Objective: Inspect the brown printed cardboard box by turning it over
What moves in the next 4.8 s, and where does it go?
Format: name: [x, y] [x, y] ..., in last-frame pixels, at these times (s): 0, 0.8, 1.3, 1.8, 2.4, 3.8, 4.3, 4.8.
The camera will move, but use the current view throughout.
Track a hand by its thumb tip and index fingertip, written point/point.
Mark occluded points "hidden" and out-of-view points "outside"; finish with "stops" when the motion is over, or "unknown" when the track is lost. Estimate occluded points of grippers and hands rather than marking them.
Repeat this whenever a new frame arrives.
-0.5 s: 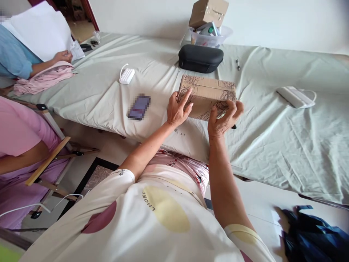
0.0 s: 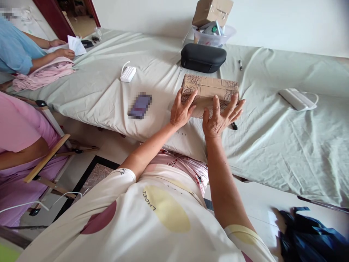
brown cardboard box with black scribbles: [209, 95] [209, 97] [205, 102] [202, 101] [202, 98] [213, 96] [203, 91] [203, 90]
left hand: [196, 103]/[195, 92] [192, 104]/[187, 100] [183, 103]/[178, 88] [182, 103]/[175, 89] [199, 117]/[198, 103] [195, 116]/[191, 111] [186, 107]/[183, 114] [188, 106]/[185, 103]
right hand: [205, 108]/[214, 98] [229, 111]/[234, 104] [230, 111]/[232, 104] [221, 113]/[227, 101] [213, 111]/[213, 106] [232, 111]/[231, 105] [201, 118]/[206, 115] [201, 115]/[202, 115]

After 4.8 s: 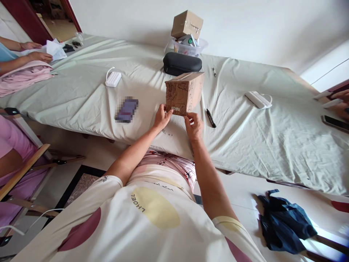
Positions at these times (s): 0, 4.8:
smartphone with lit screen: [127, 110] [131, 100]
left hand: [173, 108]/[170, 106] [137, 111]/[120, 102]

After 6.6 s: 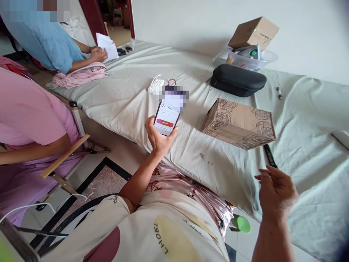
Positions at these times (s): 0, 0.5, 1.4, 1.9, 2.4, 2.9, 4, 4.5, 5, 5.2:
brown cardboard box with black scribbles: [240, 124] [240, 124] [240, 124] [240, 124] [240, 124] [240, 124] [241, 124] [237, 121] [240, 121] [252, 119]
smartphone with lit screen: [169, 111] [174, 112] [174, 112] [169, 111] [167, 118] [167, 119] [164, 121] stops
left hand: [175, 126]/[155, 115] [179, 127]/[159, 116] [177, 126]/[161, 115] [168, 124]/[159, 115] [166, 129]/[157, 119] [169, 129]/[157, 116] [219, 122]/[217, 113] [208, 132]/[203, 123] [213, 126]/[206, 117] [219, 122]/[213, 110]
right hand: [261, 173]/[263, 167] [257, 175]/[259, 169] [254, 174]/[252, 170] stops

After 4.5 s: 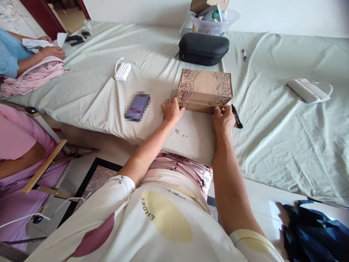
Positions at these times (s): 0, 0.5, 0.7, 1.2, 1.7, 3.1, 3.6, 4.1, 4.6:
brown cardboard box with black scribbles: [204, 90] [207, 89] [213, 84] [211, 95] [199, 89] [207, 92] [202, 88] [209, 84] [207, 83]
left hand: [183, 108]/[177, 100] [185, 100]/[178, 93] [186, 94]/[179, 84] [184, 96]/[182, 80] [185, 99]/[180, 81] [191, 104]/[192, 86] unknown
right hand: [215, 109]/[219, 108] [218, 109]/[228, 101] [234, 106]/[245, 95] [234, 102]/[232, 99] [206, 111]/[204, 108] [205, 110]/[218, 95] [193, 119]/[202, 105] [195, 113]/[210, 100] [196, 114]/[207, 103]

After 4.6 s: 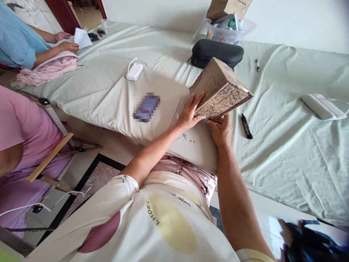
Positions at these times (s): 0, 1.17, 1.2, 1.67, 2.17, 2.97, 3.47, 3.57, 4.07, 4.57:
brown cardboard box with black scribbles: [220, 90] [217, 91] [218, 91] [219, 101] [218, 101] [218, 99] [219, 102] [220, 101] [221, 97] [221, 102]
left hand: [205, 115]/[204, 94] [202, 113]/[208, 97] [203, 113]/[209, 97] [202, 112]/[212, 103] [203, 114]/[213, 106] [207, 113]/[210, 105] [196, 104]/[200, 97] [195, 103]/[198, 93] [195, 103]/[188, 92] [199, 101]/[198, 90]
right hand: [205, 120]/[217, 110] [230, 118]/[248, 105] [231, 118]/[247, 105] [237, 117]/[239, 108] [218, 115]/[218, 110] [206, 118]/[207, 108] [237, 115]/[247, 104] unknown

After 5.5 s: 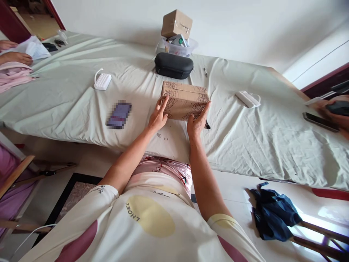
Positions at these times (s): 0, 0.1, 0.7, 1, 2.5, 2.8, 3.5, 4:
brown cardboard box with black scribbles: [185, 100] [184, 100] [183, 95] [182, 96] [179, 102] [184, 95] [180, 100] [177, 107]
left hand: [169, 113]/[167, 97] [169, 113]/[165, 96] [174, 113]/[162, 95] [173, 111]/[162, 96] [166, 115]/[154, 100] [161, 104]/[154, 95] [158, 114]/[152, 104] [156, 104]/[155, 97]
right hand: [192, 116]/[208, 100] [190, 116]/[208, 101] [180, 112]/[201, 102] [181, 112]/[200, 102] [182, 122]/[197, 110] [193, 111]/[199, 109] [184, 121]/[189, 114] [199, 114]/[203, 109]

